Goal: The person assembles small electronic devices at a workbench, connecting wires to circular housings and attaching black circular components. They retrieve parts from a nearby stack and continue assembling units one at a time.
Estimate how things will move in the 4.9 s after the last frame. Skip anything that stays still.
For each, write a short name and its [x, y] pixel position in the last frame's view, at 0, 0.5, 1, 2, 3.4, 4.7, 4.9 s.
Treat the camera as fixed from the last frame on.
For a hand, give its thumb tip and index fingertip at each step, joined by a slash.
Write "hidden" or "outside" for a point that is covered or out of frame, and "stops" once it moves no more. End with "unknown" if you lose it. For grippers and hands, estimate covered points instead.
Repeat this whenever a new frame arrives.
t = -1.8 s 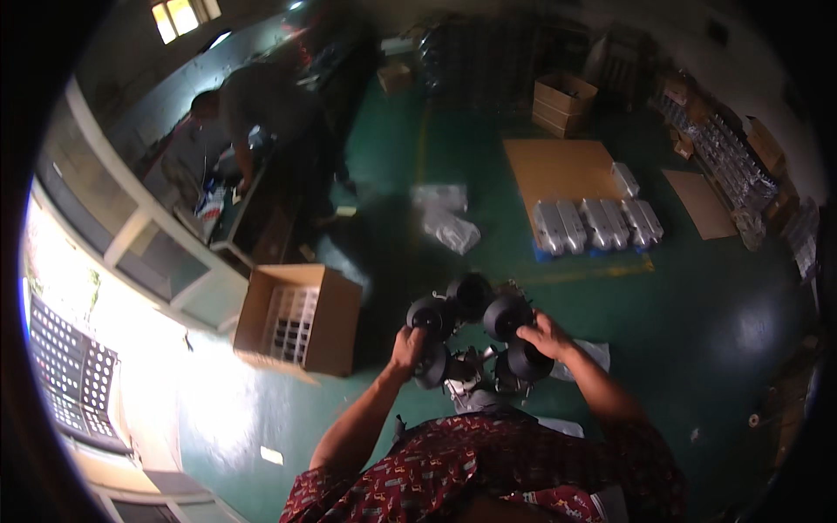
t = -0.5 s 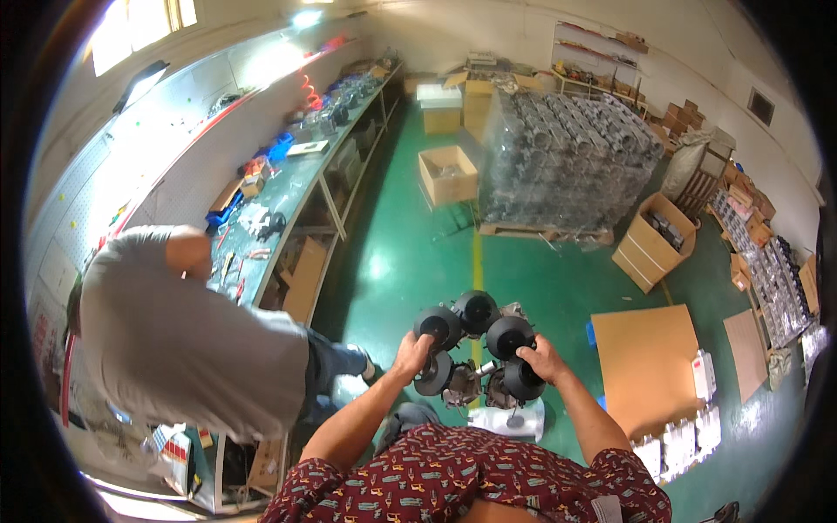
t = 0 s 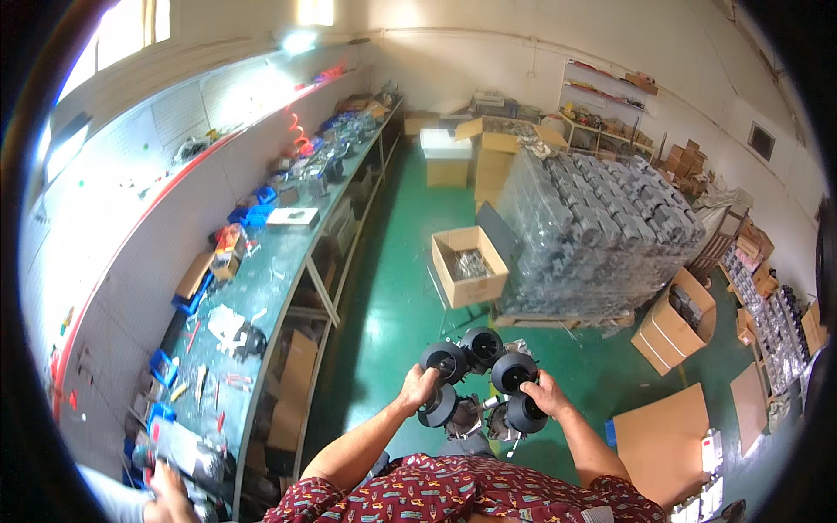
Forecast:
black round fan assembly on metal base: [443, 363] [388, 222] [372, 163] [350, 147] [337, 178] [340, 179] [339, 167]
black round fan assembly on metal base: [441, 405] [392, 276] [380, 207] [367, 173] [353, 204] [369, 205] [377, 195]
black round fan assembly on metal base: [480, 348] [413, 219] [392, 167] [354, 148] stops
black round fan assembly on metal base: [514, 373] [436, 226] [407, 169] [364, 139] [369, 141] [357, 136] [357, 136]
black round fan assembly on metal base: [523, 413] [451, 264] [420, 195] [379, 147] [386, 147] [368, 142] [371, 143]
left hand: [439, 371]/[434, 377] [385, 246]/[385, 258] [374, 185]/[373, 193] [353, 163]/[351, 173] [338, 199]/[342, 206] [350, 198]/[354, 208] [358, 191]/[366, 195]
right hand: [523, 386]/[525, 380] [449, 249]/[451, 249] [419, 187]/[423, 191] [372, 149]/[372, 152] [379, 148]/[377, 151] [359, 142]/[361, 148] [362, 143]/[364, 149]

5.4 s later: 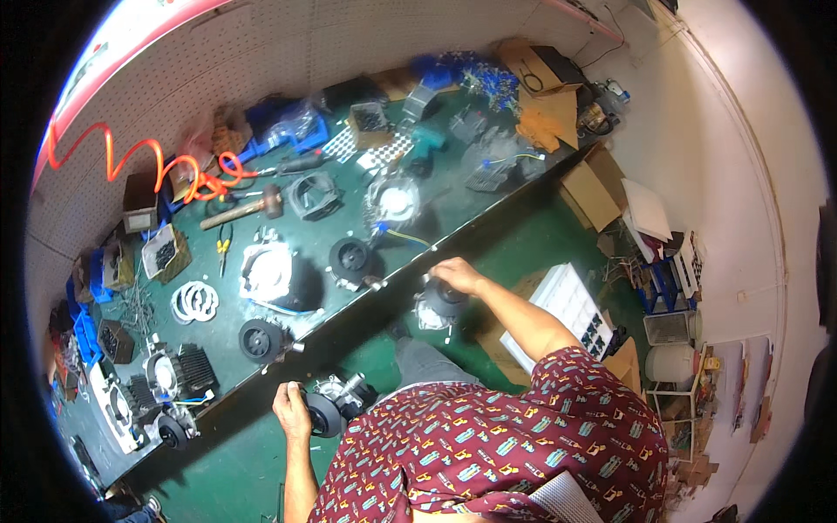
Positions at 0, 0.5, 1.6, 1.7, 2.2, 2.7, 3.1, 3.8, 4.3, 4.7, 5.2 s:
black round fan assembly on metal base: [327, 412] [440, 302] [460, 206] stops
black round fan assembly on metal base: [443, 298] [509, 242] [535, 169] stops
thin gray ring gaskets: hidden hidden hidden hidden [309, 203] [306, 208] [306, 207] [304, 196] [422, 156] [486, 116] [514, 111]
left hand: [291, 384]/[299, 389] [437, 272]/[426, 279] [450, 191]/[435, 182] [449, 186]/[435, 178] [304, 200]/[294, 214] [297, 217]/[283, 227] [293, 219]/[283, 229] [290, 200]/[292, 206] [415, 129]/[408, 134] [478, 153]/[474, 157] [521, 136]/[518, 140]
right hand: [434, 270]/[432, 274] [517, 219]/[513, 227] [511, 160]/[506, 165] [512, 160]/[507, 166] [545, 216]/[541, 220] [518, 271]/[516, 272] [513, 262]/[511, 261] [520, 227]/[517, 226] [436, 139]/[423, 150] [504, 121]/[498, 119] [522, 122]/[515, 121]

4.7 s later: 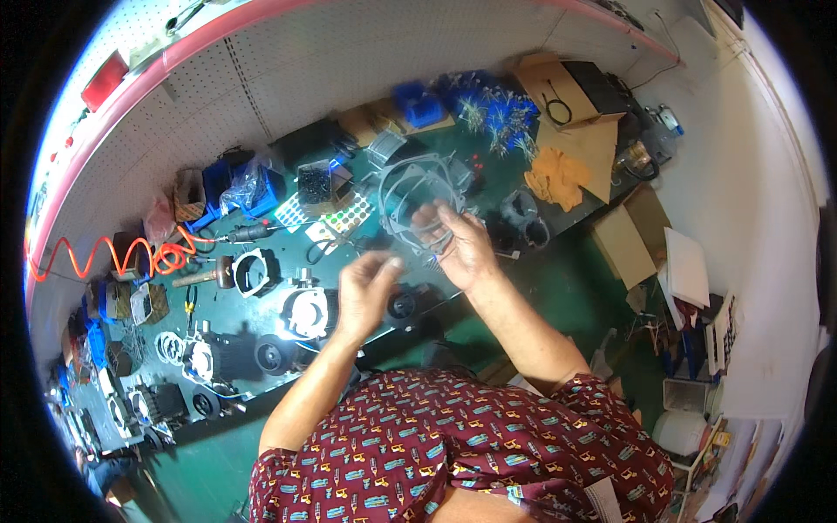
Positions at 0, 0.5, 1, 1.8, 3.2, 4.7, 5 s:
thin gray ring gaskets: [418, 203] [477, 183] [489, 178] [500, 178] [506, 276] [491, 292] [466, 292]
thin gray ring gasket: hidden hidden hidden [466, 179] [458, 228] stops
left hand: [398, 262]/[399, 262] [480, 224]/[474, 230] [472, 215]/[469, 217] [478, 189]/[480, 186] [420, 245]/[419, 245] [436, 290]/[437, 292] [420, 297]/[429, 304]
right hand: [446, 209]/[440, 204] [487, 200]/[480, 196] [509, 188]/[500, 190] [501, 185]/[499, 179] [490, 274]/[503, 266] [524, 296]/[507, 295] [500, 287]/[484, 285]

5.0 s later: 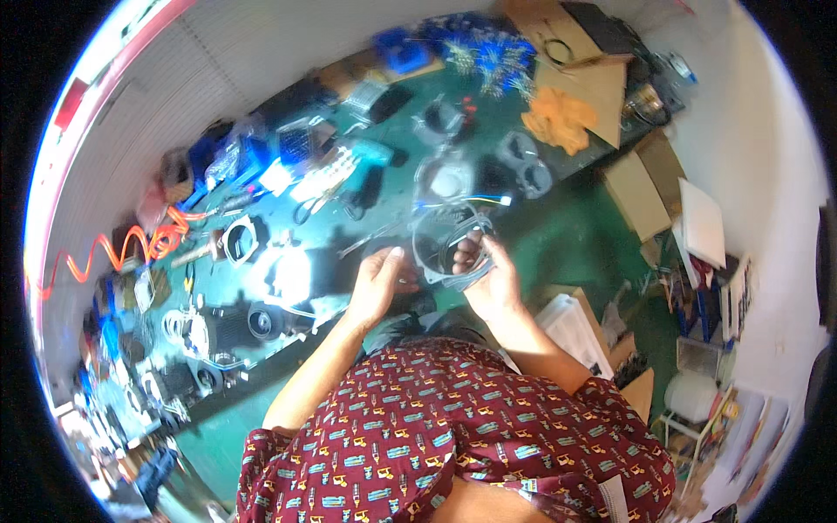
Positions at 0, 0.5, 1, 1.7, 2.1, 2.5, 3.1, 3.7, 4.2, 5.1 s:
thin gray ring gaskets: [452, 245] [371, 277] [349, 278] [347, 274] [359, 296] [303, 319] [224, 342] [242, 336] stops
thin gray ring gasket: hidden [274, 274] [297, 268] [296, 267] [287, 272] stops
left hand: [402, 252]/[413, 259] [268, 299]/[270, 301] [284, 285]/[284, 291] [285, 282]/[282, 284] [280, 300]/[284, 296] [283, 334]/[286, 322] [219, 366]/[221, 360] [199, 330]/[202, 332] [205, 330]/[204, 327] [200, 333]/[193, 322]
right hand: [490, 239]/[471, 237] [353, 272]/[349, 256] [320, 292]/[340, 258] [320, 289]/[333, 261] [374, 281]/[353, 277] [332, 304]/[304, 307] [234, 351]/[228, 341] [225, 346]/[237, 320] [223, 344]/[233, 322] [220, 343]/[227, 319]

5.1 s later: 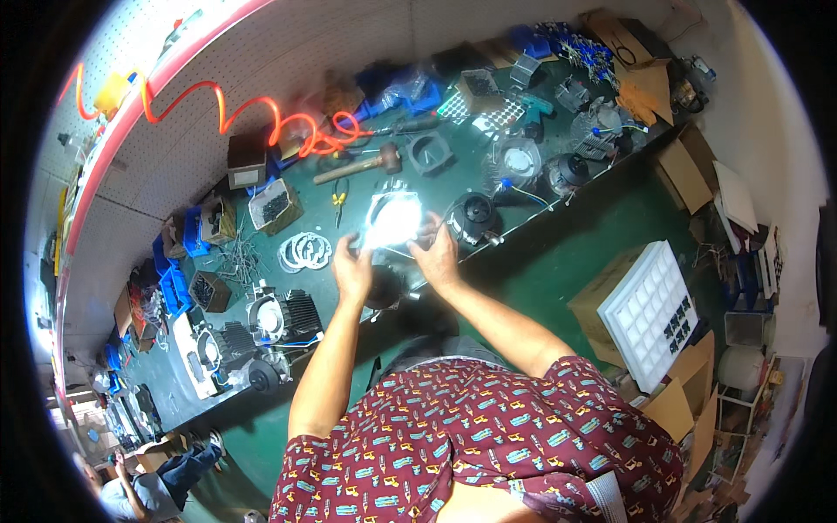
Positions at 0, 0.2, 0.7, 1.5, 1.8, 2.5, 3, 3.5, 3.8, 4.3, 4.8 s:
thin gray ring gaskets: [438, 230] [439, 227] [433, 229] [448, 216] [442, 203] [463, 178] [414, 233] [322, 300] stops
thin gray ring gasket: hidden hidden hidden [351, 206] [366, 200] [374, 202] [317, 259] [270, 316] stops
left hand: [366, 244]/[354, 235] [371, 238]/[366, 239] [360, 238]/[362, 241] [335, 236]/[338, 237] [353, 230]/[356, 231] [362, 232]/[365, 232] [303, 283]/[307, 282] [265, 340]/[266, 340] [278, 332]/[280, 333] stops
right hand: [410, 243]/[428, 213] [412, 242]/[427, 216] [397, 247]/[411, 220] [422, 217]/[440, 199] [425, 204]/[433, 192] [447, 167]/[453, 166] [405, 225]/[401, 216] [309, 322]/[313, 302] [308, 329]/[311, 314] stops

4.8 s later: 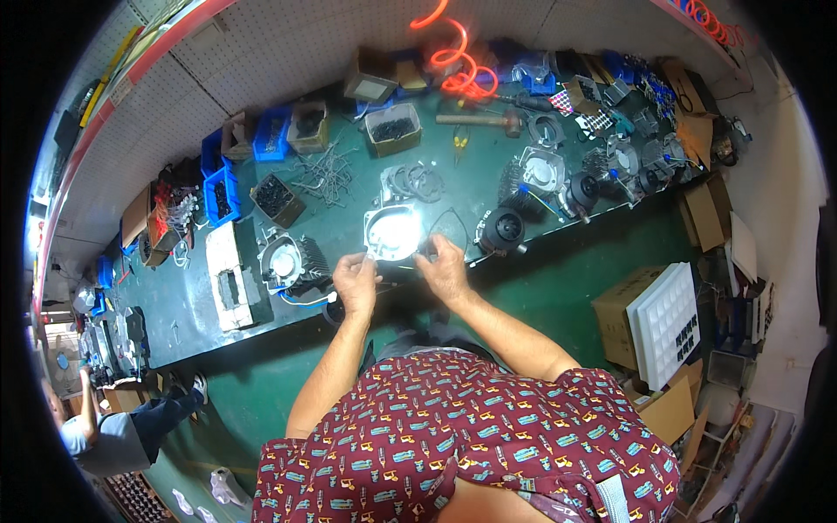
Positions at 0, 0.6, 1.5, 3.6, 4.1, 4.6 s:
black round fan assembly on metal base: [335, 312] [335, 312] [335, 312] hidden [339, 303] [291, 348]
thin gray ring gaskets: [446, 234] [461, 224] [311, 241] [300, 259] stops
left hand: [370, 256]/[367, 256] [410, 258]/[415, 250] [282, 281]/[284, 283] [286, 283]/[284, 289] [351, 314]/[336, 292] [297, 354]/[293, 345]
right hand: [418, 256]/[427, 248] [495, 214]/[488, 203] [322, 249]/[322, 249] [322, 272]/[328, 261] [387, 268]/[388, 270] [353, 259]/[353, 259]

